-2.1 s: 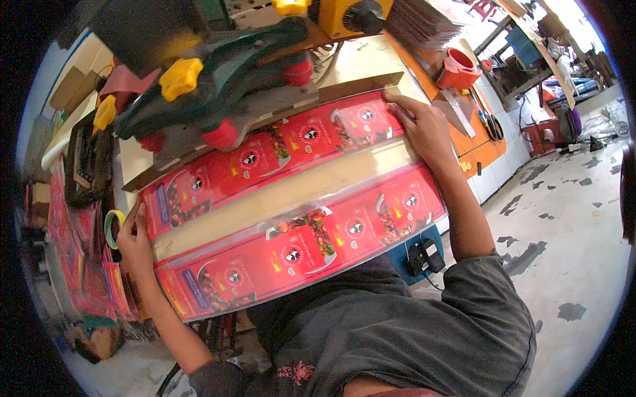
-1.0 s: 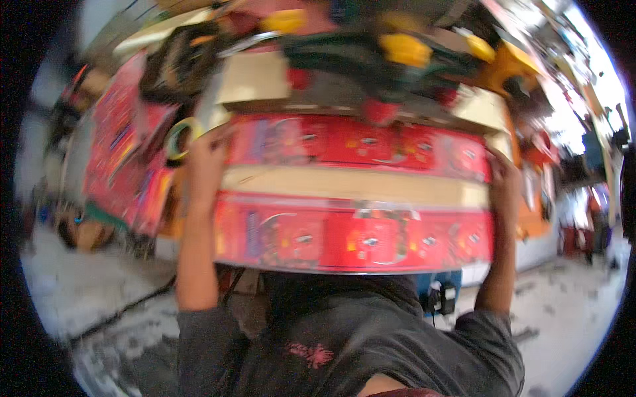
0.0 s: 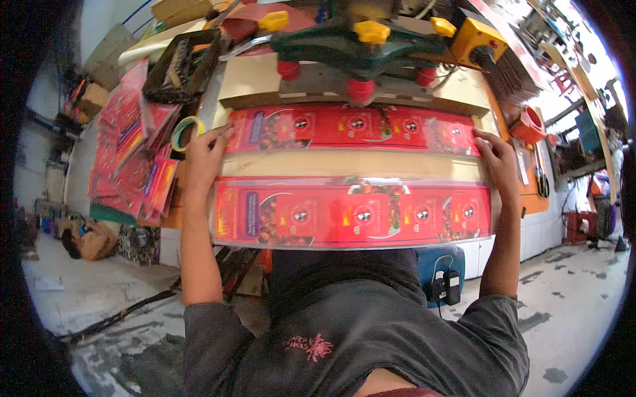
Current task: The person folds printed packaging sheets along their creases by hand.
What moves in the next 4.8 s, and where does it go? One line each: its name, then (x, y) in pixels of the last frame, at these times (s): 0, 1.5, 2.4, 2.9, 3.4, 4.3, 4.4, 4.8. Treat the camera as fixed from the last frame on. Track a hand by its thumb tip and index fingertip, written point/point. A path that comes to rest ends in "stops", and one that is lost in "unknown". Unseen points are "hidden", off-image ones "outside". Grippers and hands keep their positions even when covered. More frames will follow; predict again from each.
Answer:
long red printed packaging sheet in clear plastic: (353, 129) (352, 127) (347, 125) (355, 125) (361, 130) (347, 255) (340, 262) (340, 267)
left hand: (230, 132)/(225, 127) (225, 142)/(221, 136) (227, 134)/(224, 125) (230, 132)/(225, 123) (224, 134)/(217, 121) (309, 225)/(306, 200) (347, 210)/(349, 185) (371, 189)/(376, 172)
right hand: (478, 141)/(475, 132) (476, 146)/(474, 138) (471, 135)/(469, 125) (472, 129)/(473, 123) (484, 142)/(483, 145) (448, 215)/(438, 204) (433, 219)/(424, 206) (419, 223)/(412, 210)

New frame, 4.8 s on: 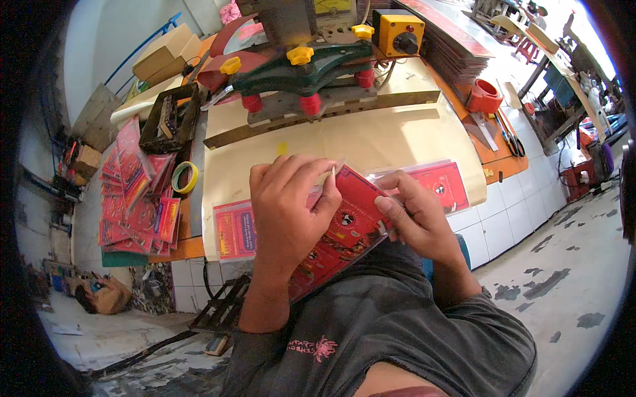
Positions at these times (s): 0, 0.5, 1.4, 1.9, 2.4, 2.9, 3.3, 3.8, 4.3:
long red printed packaging sheet in clear plastic: (320, 250) (334, 240) (457, 194) (354, 190) (327, 201) (204, 201) (249, 199) (271, 200) (280, 195)
left hand: (331, 180)/(330, 165) (218, 205)/(209, 198) (133, 286)/(134, 288) (225, 247)/(216, 230) (269, 240)/(263, 233) (145, 226)/(143, 214) (174, 216)/(175, 202) (205, 210)/(206, 200) (229, 202)/(228, 192)
right hand: (381, 200)/(375, 193) (427, 197)/(421, 186) (562, 168)/(556, 157) (492, 133)/(479, 122) (451, 147)/(422, 140) (406, 203)/(376, 173) (391, 202)/(377, 184) (406, 198)/(383, 169) (426, 201)/(407, 177)

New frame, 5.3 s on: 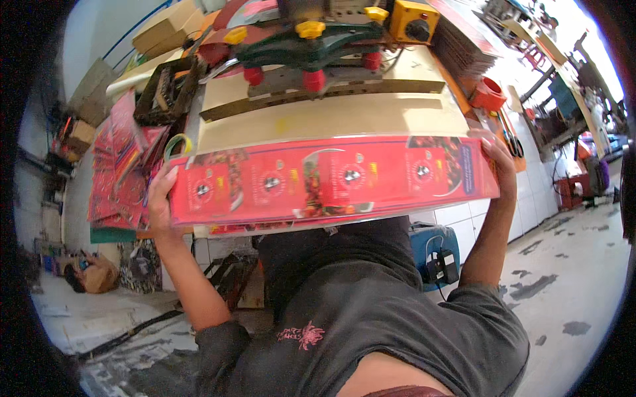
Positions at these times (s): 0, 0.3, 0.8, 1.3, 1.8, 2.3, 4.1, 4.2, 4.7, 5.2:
long red printed packaging sheet in clear plastic: (343, 177) (343, 178) (354, 175) (344, 143) (339, 151) (337, 136) (332, 123) (330, 123) (321, 125) (321, 124)
left hand: (174, 173)/(187, 157) (170, 172)/(186, 159) (171, 170)/(183, 167) (167, 162)/(172, 160) (186, 172)/(189, 171) (203, 148)/(198, 139) (207, 138)/(206, 137) (206, 140)/(205, 138) (214, 136)/(213, 132) (214, 138)/(211, 135)
right hand: (488, 141)/(473, 131) (487, 135)/(467, 126) (478, 125)/(461, 122) (478, 119)/(471, 118) (467, 142)/(463, 144) (444, 121)/(447, 110) (433, 108)/(435, 108) (432, 108)/(435, 108) (434, 108)/(438, 107) (435, 108)/(440, 107)

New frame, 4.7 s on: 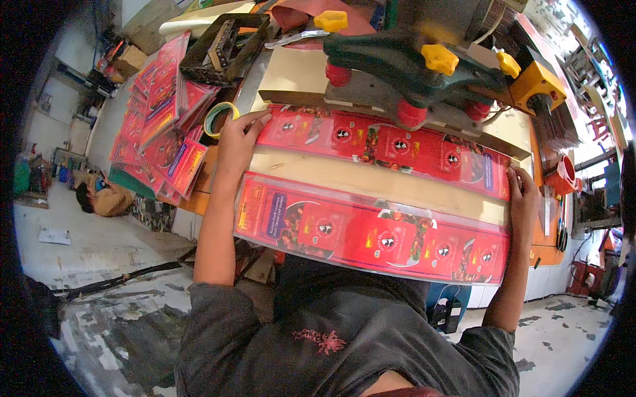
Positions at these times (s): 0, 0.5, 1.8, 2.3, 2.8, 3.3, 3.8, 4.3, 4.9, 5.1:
long red printed packaging sheet in clear plastic: (393, 147) (393, 146) (405, 144) (404, 143) (394, 144) (402, 148) (404, 146) (399, 147) stops
left hand: (267, 118)/(266, 111) (266, 120)/(263, 113) (265, 121)/(263, 115) (262, 121)/(260, 116) (267, 136)/(263, 127) (270, 135)/(268, 126) (262, 137)/(261, 128) (264, 139)/(262, 130) (263, 135)/(262, 126) (266, 131)/(263, 122)
right hand: (510, 170)/(513, 169) (511, 171)/(514, 169) (509, 175)/(509, 170) (508, 173)/(509, 168) (511, 193)/(509, 184) (511, 200)/(513, 188) (508, 197)/(509, 185) (507, 198)/(508, 184) (511, 190)/(510, 177) (509, 179)/(508, 171)

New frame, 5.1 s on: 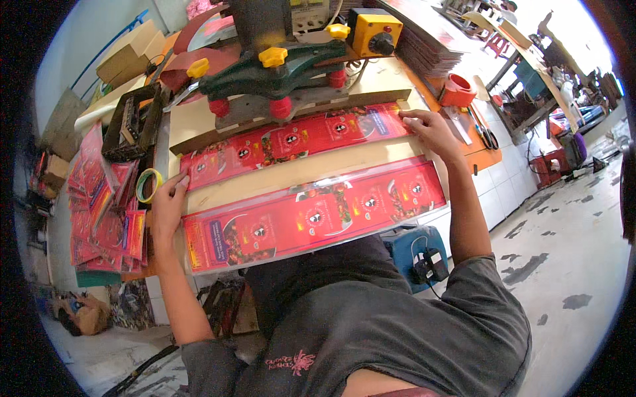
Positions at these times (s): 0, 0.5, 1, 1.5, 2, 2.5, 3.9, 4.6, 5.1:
long red printed packaging sheet in clear plastic: (293, 139) (295, 139) (294, 139) (295, 137) (295, 137) (308, 197) (287, 278) (356, 206) (445, 191)
left hand: (186, 179)/(183, 173) (187, 186)/(184, 178) (186, 172)/(183, 167) (188, 169)/(184, 164) (184, 170)/(174, 157) (162, 264)/(140, 235) (298, 187)/(296, 176) (107, 238)/(103, 236) (79, 288)/(77, 294)
right hand: (407, 120)/(404, 115) (414, 130)/(410, 124) (402, 120)/(400, 114) (408, 110)/(410, 107) (413, 114)/(410, 122) (451, 137)/(440, 134) (358, 211)/(347, 200) (508, 141)/(499, 129) (536, 139)/(530, 131)

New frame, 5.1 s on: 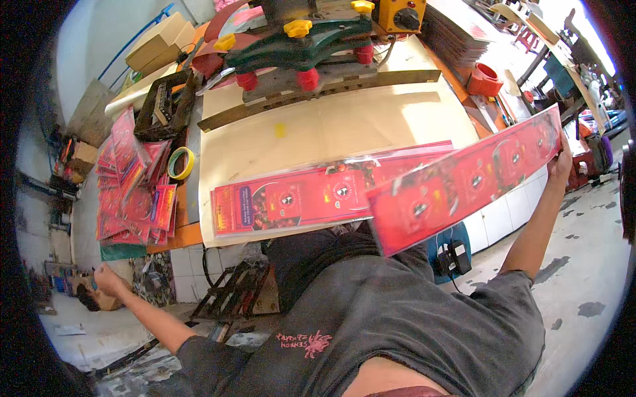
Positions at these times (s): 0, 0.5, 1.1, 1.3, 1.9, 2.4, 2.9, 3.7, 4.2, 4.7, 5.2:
long red printed packaging sheet in clear plastic: (472, 183) (420, 146) (299, 176) (245, 193) (238, 198) (210, 204) (239, 183) (261, 182) (265, 178) stops
left hand: (102, 261)/(99, 267) (106, 282)/(108, 280) (215, 260)/(234, 223) (189, 249)/(191, 215) (179, 219)/(179, 202) (162, 201)/(168, 181) (215, 177)/(216, 160) (279, 211)/(289, 198) (287, 216)/(295, 203) (291, 212)/(298, 202) (295, 215)/(303, 206)
right hand: (562, 133)/(556, 125) (543, 127)/(538, 121) (460, 140)/(448, 133) (398, 173)/(394, 167) (381, 187)/(360, 196) (356, 261)/(341, 260) (346, 295)/(335, 286) (334, 289)/(323, 276) (331, 289)/(321, 275) (331, 288)/(324, 273) (331, 282)/(324, 265)

